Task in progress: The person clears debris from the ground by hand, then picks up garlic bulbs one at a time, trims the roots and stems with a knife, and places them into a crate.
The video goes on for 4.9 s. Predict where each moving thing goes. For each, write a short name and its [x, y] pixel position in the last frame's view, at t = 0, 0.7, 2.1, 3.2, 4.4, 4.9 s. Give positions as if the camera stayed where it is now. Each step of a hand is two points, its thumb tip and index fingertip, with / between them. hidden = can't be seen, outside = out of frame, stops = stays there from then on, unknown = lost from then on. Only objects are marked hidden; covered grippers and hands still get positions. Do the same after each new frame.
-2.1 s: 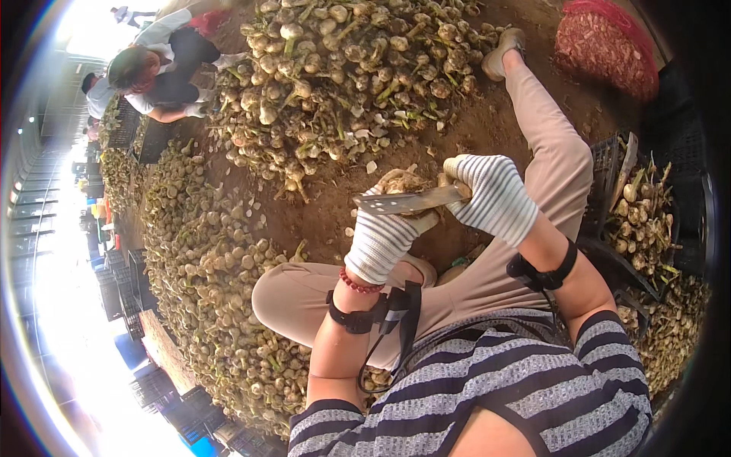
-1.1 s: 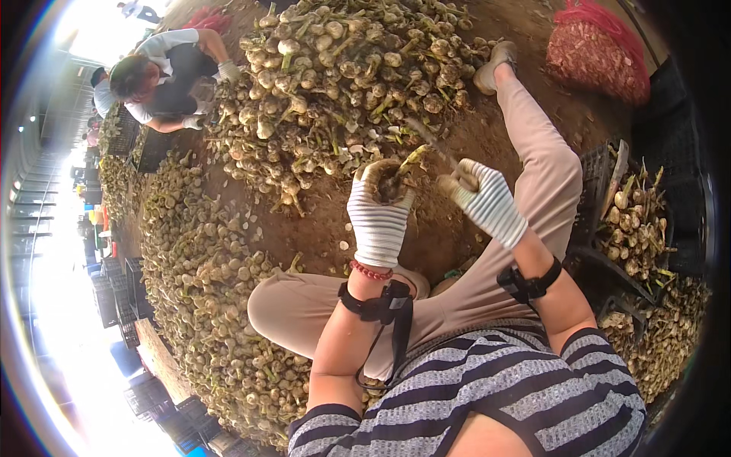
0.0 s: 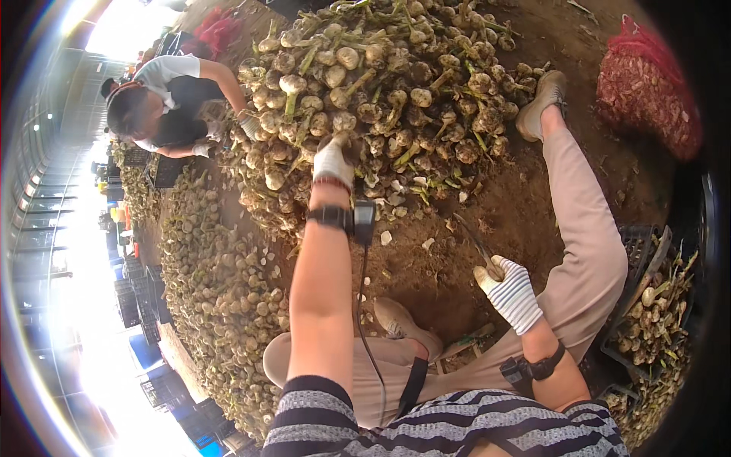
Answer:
knife with metal blade: [476, 243] [500, 270] [456, 267] [471, 242] [511, 271] [434, 332]
garlic bulb with stem: [346, 144] [388, 298] [401, 301] hidden hidden hidden
large pale garlic bulb: hidden hidden hidden hidden [394, 305] [423, 317]
left hand: [340, 133]/[340, 133] [409, 304]/[394, 272] [433, 321]/[408, 278] [196, 336]/[171, 337] [428, 332]/[405, 274] [450, 347]/[432, 304]
right hand: [478, 270]/[494, 281] [495, 283]/[507, 279] [454, 306]/[452, 295] [474, 276]/[482, 273] [505, 279]/[518, 279] [462, 335]/[470, 320]

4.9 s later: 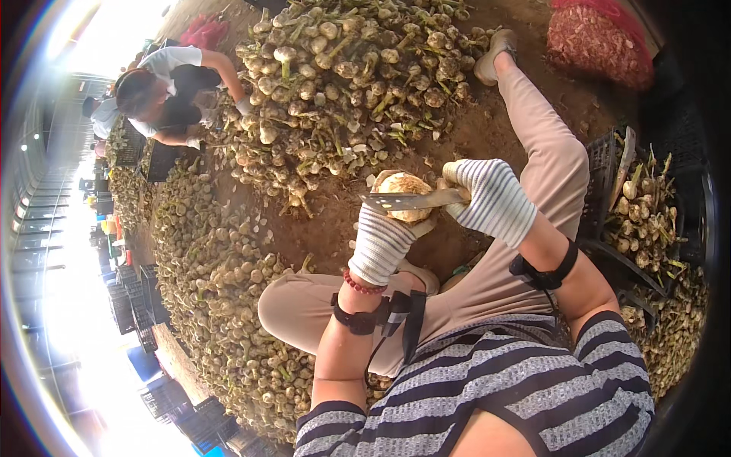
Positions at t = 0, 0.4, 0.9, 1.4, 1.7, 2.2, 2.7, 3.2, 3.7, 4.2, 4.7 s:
knife with metal blade: [417, 200] [493, 155] [457, 142] [462, 160] [434, 151] [447, 144] [473, 137] [401, 212] [407, 211] [466, 143] [441, 161]
large pale garlic bulb: [404, 194] [395, 214] [363, 157] [212, 208] hidden hidden hidden hidden hidden hidden hidden
garlic bulb with stem: hidden hidden hidden hidden hidden [305, 79] [334, 151] [396, 196] [397, 203] [367, 174] [176, 236]
left hand: [437, 221]/[411, 184] [361, 181]/[403, 170] [385, 158]/[369, 151] [206, 217]/[211, 201] [287, 122]/[288, 118] [313, 93]/[312, 99] [361, 154]/[345, 137] [427, 219]/[416, 200] [430, 217]/[421, 200] [352, 170]/[348, 157] [178, 230]/[178, 216]
right hand: [444, 197]/[447, 182] [483, 155]/[489, 157] [455, 173]/[461, 167] [457, 172]/[463, 174] [436, 168]/[442, 175] [446, 167]/[449, 175] [467, 165]/[471, 170] [431, 208]/[437, 190] [440, 191]/[441, 187] [468, 163]/[471, 163] [448, 181]/[452, 184]

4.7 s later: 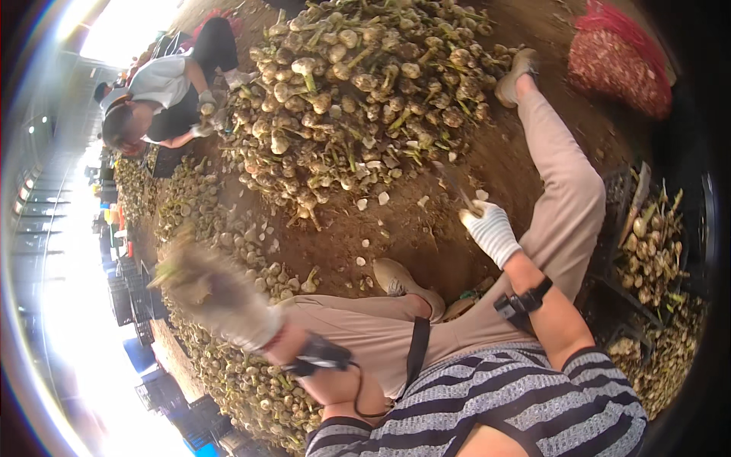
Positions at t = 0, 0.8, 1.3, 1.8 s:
knife with metal blade: [457, 190] [467, 183] [459, 186] [425, 250]
white garlic bulb with green stem: [303, 66] [298, 77] [393, 212] [413, 249]
left hand: [185, 259]/[185, 244] [305, 91]/[302, 91] [422, 221]/[394, 187] [439, 261]/[430, 238]
right hand: [463, 211]/[466, 214] [464, 206]/[467, 214] [482, 203]/[491, 202] [453, 246]/[459, 233]

